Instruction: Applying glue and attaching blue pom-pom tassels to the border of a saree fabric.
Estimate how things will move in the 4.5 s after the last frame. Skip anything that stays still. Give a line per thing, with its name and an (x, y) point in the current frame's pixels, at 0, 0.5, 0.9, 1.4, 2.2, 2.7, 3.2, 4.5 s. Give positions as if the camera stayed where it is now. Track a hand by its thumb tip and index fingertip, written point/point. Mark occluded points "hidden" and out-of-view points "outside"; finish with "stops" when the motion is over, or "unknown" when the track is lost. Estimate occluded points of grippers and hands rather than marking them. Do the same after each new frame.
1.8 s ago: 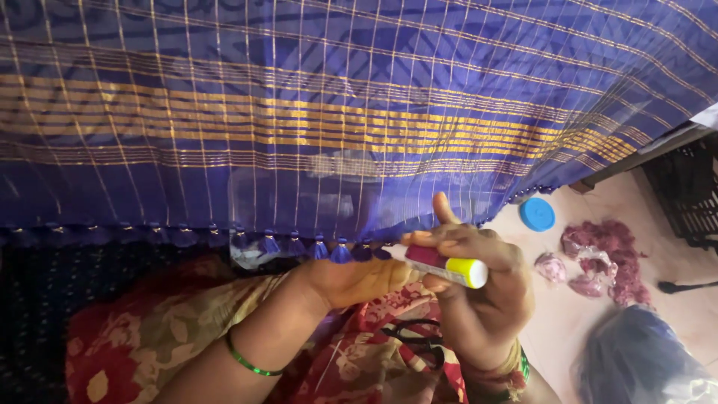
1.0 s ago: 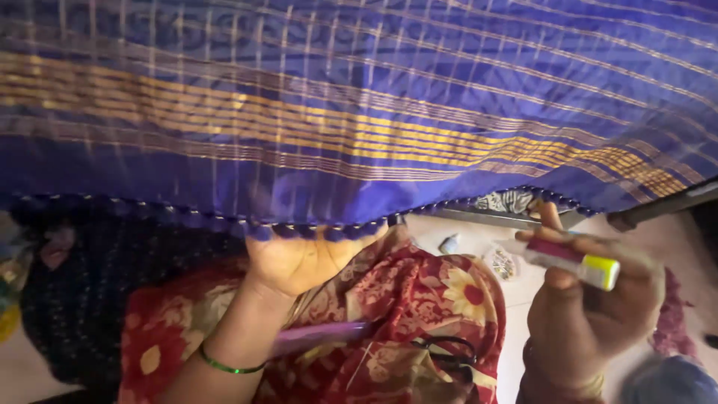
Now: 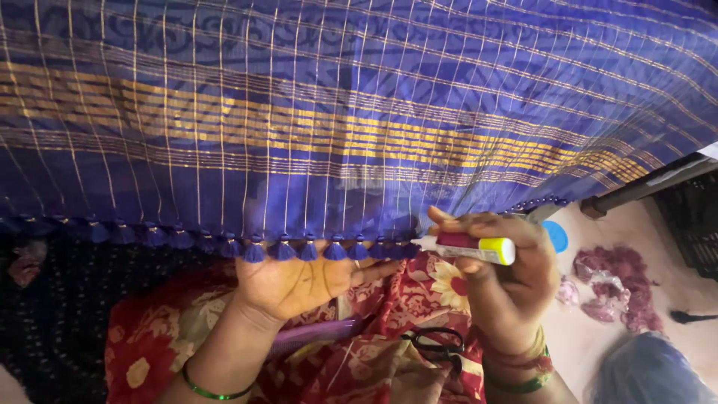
white, maroon and yellow glue tube: (468, 246) (440, 255) (425, 256) (424, 255) (404, 250) (379, 249) (370, 251) (360, 258)
blue and gold saree with tassels: (359, 131) (355, 132) (358, 129) (355, 132) (348, 129) (352, 127) (344, 124) (360, 129)
left hand: (264, 205)/(353, 210) (266, 210)/(370, 199) (280, 206)/(377, 204) (276, 210)/(372, 205) (280, 202)/(370, 214) (283, 206)/(367, 209) (283, 211)/(361, 213) (257, 202)/(304, 187)
right hand: (462, 254)/(476, 234) (433, 264)/(447, 241) (414, 268)/(432, 239) (414, 268)/(432, 242) (394, 261)/(410, 237) (372, 264)/(389, 231) (360, 266)/(380, 234) (350, 278)/(368, 240)

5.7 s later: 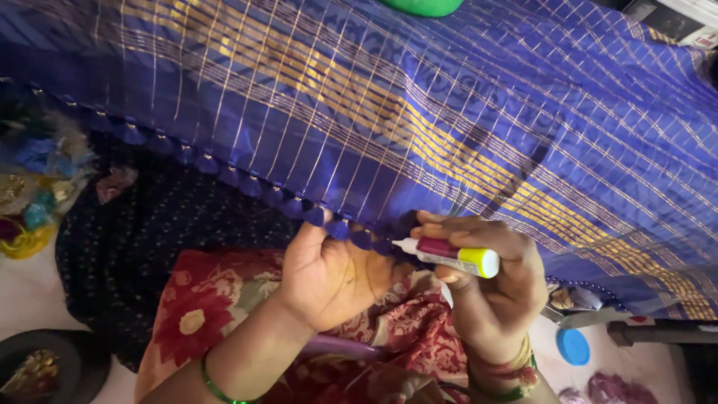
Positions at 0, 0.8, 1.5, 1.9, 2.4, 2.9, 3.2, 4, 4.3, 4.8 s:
white, maroon and yellow glue tube: (452, 255) (426, 245) (408, 236) (414, 232) (393, 233) (385, 226) (374, 226) (365, 221) (374, 217) (354, 219)
blue and gold saree with tassels: (494, 180) (492, 181) (487, 177) (486, 176) (492, 176) (483, 178) (478, 179) (479, 179) (483, 179) (477, 177)
left hand: (324, 196)/(402, 198) (324, 204)/(390, 199) (312, 197)/(378, 190) (307, 196)/(373, 191) (311, 199)/(374, 192) (256, 232)/(310, 190) (253, 236)/(311, 191) (249, 246)/(308, 192) (262, 224)/(283, 180) (283, 219)/(286, 192)
right hand: (449, 265)/(464, 244) (420, 257)/(439, 233) (401, 250)/(421, 224) (406, 248)/(427, 220) (384, 241)/(400, 216) (382, 239)/(399, 214) (368, 231)/(385, 206) (362, 229)/(380, 208) (367, 226)/(389, 201) (344, 225)/(359, 202)

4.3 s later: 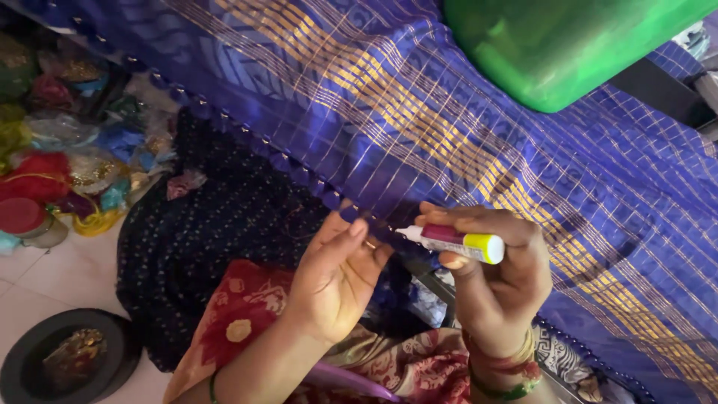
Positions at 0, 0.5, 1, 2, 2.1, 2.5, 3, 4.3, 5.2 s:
white, maroon and yellow glue tube: (454, 241) (436, 240) (530, 221) (530, 218) (482, 225) (445, 230) (456, 227) (407, 214) (399, 208)
blue and gold saree with tassels: (553, 230) (547, 228) (524, 156) (505, 163) (499, 166) (496, 170) (494, 169) (487, 168) (489, 164)
left hand: (352, 230)/(374, 199) (366, 231)/(374, 209) (327, 225)/(349, 192) (339, 216)/(356, 191) (362, 223)/(370, 194) (385, 236)/(386, 206) (363, 223)/(362, 192) (345, 216)/(351, 195) (330, 209)/(329, 184)
right hand: (449, 248)/(468, 231) (427, 243)/(443, 227) (491, 227)/(527, 220) (537, 230)/(554, 207) (487, 235)/(501, 213) (439, 235)/(458, 221) (450, 230)/(474, 213) (398, 221)/(421, 203) (391, 215)/(414, 193)

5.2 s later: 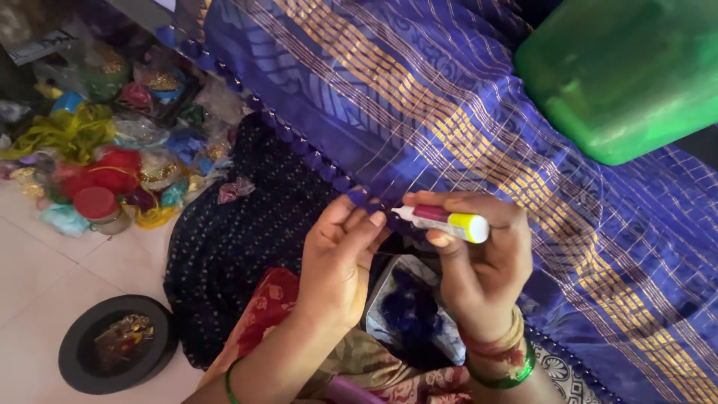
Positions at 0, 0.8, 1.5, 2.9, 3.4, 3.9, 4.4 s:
white, maroon and yellow glue tube: (444, 221) (436, 212) (438, 212) (412, 177) (428, 178) (399, 168) (399, 157)
blue and gold saree with tassels: (536, 191) (530, 189) (528, 187) (520, 170) (529, 174) (526, 169) (522, 170)
left hand: (375, 217)/(376, 193) (360, 209)/(359, 187) (359, 209)/(359, 185) (350, 190)/(337, 149) (337, 178)/(329, 147) (337, 177)/(332, 152) (323, 161)/(322, 143)
right hand: (436, 227)/(460, 209) (427, 219)/(449, 201) (427, 217)/(450, 197) (405, 186)/(425, 163) (417, 187)/(438, 164) (389, 174)/(405, 153) (388, 165)/(406, 145)

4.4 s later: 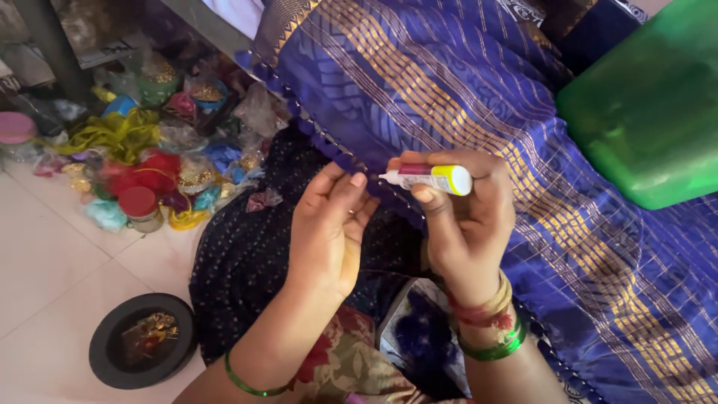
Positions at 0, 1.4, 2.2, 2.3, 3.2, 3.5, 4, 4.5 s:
white, maroon and yellow glue tube: (431, 178) (401, 156) (386, 132) (395, 129) (389, 120) (409, 101) (381, 102) (386, 101)
left hand: (356, 177)/(357, 160) (339, 162)/(343, 146) (325, 150)/(330, 130) (325, 149)/(332, 128) (332, 133)/(327, 86) (319, 115)/(317, 92) (330, 120)/(331, 91) (328, 119)/(331, 92)
right hand: (420, 184)/(438, 168) (390, 158)/(405, 137) (372, 136)/(388, 120) (380, 134)/(397, 119) (375, 123)/(391, 102) (395, 105)/(416, 88) (368, 104)/(385, 82) (370, 104)/(386, 90)

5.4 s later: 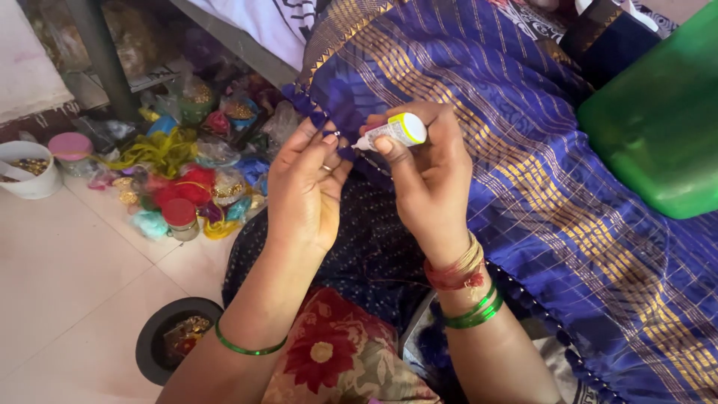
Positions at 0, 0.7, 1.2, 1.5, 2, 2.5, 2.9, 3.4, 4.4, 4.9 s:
white, maroon and yellow glue tube: (393, 134) (410, 132) (369, 105) (361, 107) (358, 90) (348, 100) (348, 71) (341, 79) (340, 63) (341, 44)
blue and gold saree with tassels: (558, 204) (552, 204) (545, 203) (543, 201) (544, 202) (543, 201) (541, 197) (543, 196) (545, 200) (548, 203)
left hand: (328, 139)/(328, 117) (262, 98)/(286, 91) (319, 121)/(303, 74) (316, 121)/(298, 69) (301, 110)/(294, 76) (301, 108)/(299, 81) (296, 98)/(297, 74) (305, 100)/(303, 75) (293, 85)/(304, 76) (287, 76)/(304, 67)
right hand: (380, 137)/(395, 116) (400, 132)/(415, 115) (360, 103)/(374, 87) (350, 108)/(362, 90) (350, 91)/(362, 72) (336, 103)/(349, 82) (340, 71)/(354, 53) (329, 82)/(340, 63) (327, 64)/(342, 52) (329, 46)/(344, 26)

